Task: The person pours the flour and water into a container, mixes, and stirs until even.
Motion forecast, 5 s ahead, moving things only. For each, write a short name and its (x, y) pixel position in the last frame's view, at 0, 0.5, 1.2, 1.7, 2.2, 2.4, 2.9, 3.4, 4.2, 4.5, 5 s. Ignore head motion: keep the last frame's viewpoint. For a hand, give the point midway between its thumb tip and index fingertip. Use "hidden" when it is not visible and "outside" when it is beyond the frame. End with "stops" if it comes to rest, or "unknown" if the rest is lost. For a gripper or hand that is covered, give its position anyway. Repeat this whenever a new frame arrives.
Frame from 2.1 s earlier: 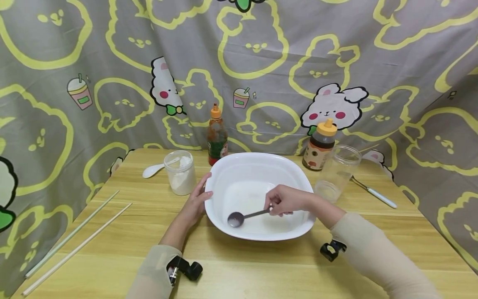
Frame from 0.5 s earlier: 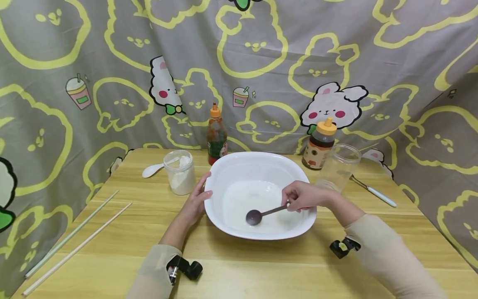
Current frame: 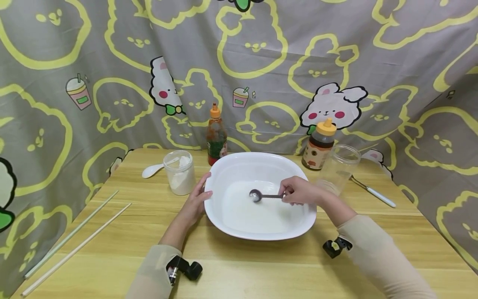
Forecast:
dark brown long-handled spoon: (270, 196) (290, 196) (281, 208) (263, 197) (291, 201) (281, 191) (273, 213) (268, 192) (277, 189) (255, 202) (286, 200)
right hand: (284, 201) (301, 198) (297, 207) (278, 201) (304, 200) (293, 195) (290, 210) (280, 197) (289, 194) (271, 204) (300, 199)

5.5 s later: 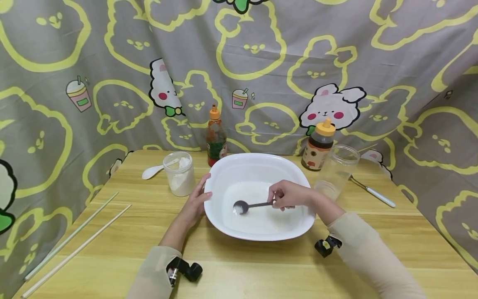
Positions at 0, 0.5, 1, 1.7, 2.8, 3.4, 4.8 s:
dark brown long-handled spoon: (257, 205) (285, 193) (262, 207) (258, 193) (254, 197) (289, 200) (277, 181)
right hand: (274, 206) (297, 195) (279, 206) (271, 198) (267, 201) (303, 198) (292, 186)

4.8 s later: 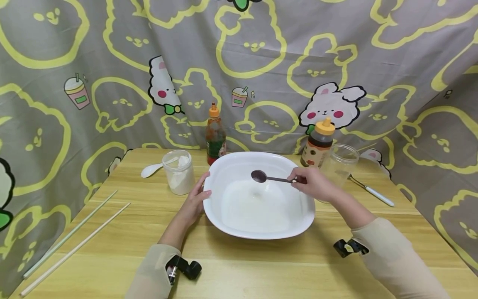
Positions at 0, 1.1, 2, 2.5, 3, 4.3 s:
dark brown long-handled spoon: (276, 179) (321, 175) (354, 210) (346, 219) stops
right hand: (292, 185) (343, 190) (379, 226) (371, 232) (362, 232) (359, 232)

